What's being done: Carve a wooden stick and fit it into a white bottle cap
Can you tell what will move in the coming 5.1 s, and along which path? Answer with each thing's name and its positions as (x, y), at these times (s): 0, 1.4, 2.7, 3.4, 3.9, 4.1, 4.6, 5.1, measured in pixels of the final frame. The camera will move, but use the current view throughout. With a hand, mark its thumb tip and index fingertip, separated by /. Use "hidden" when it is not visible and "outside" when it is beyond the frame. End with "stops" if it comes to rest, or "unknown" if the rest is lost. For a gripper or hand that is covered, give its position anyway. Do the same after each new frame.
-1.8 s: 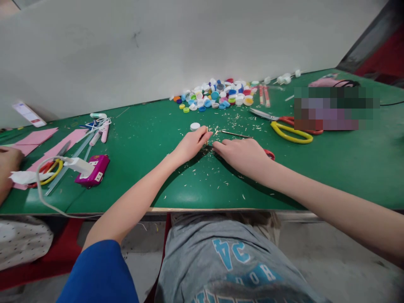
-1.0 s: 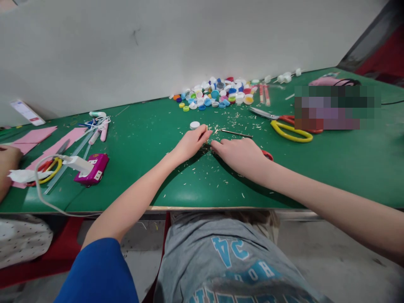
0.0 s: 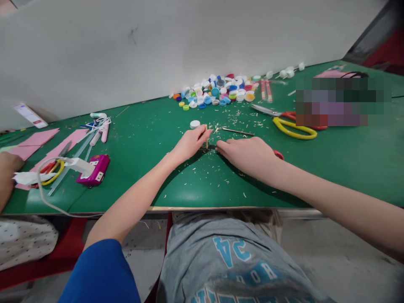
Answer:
left hand: (211, 131)/(202, 139) (211, 130)/(205, 136) (207, 128)/(209, 130) stops

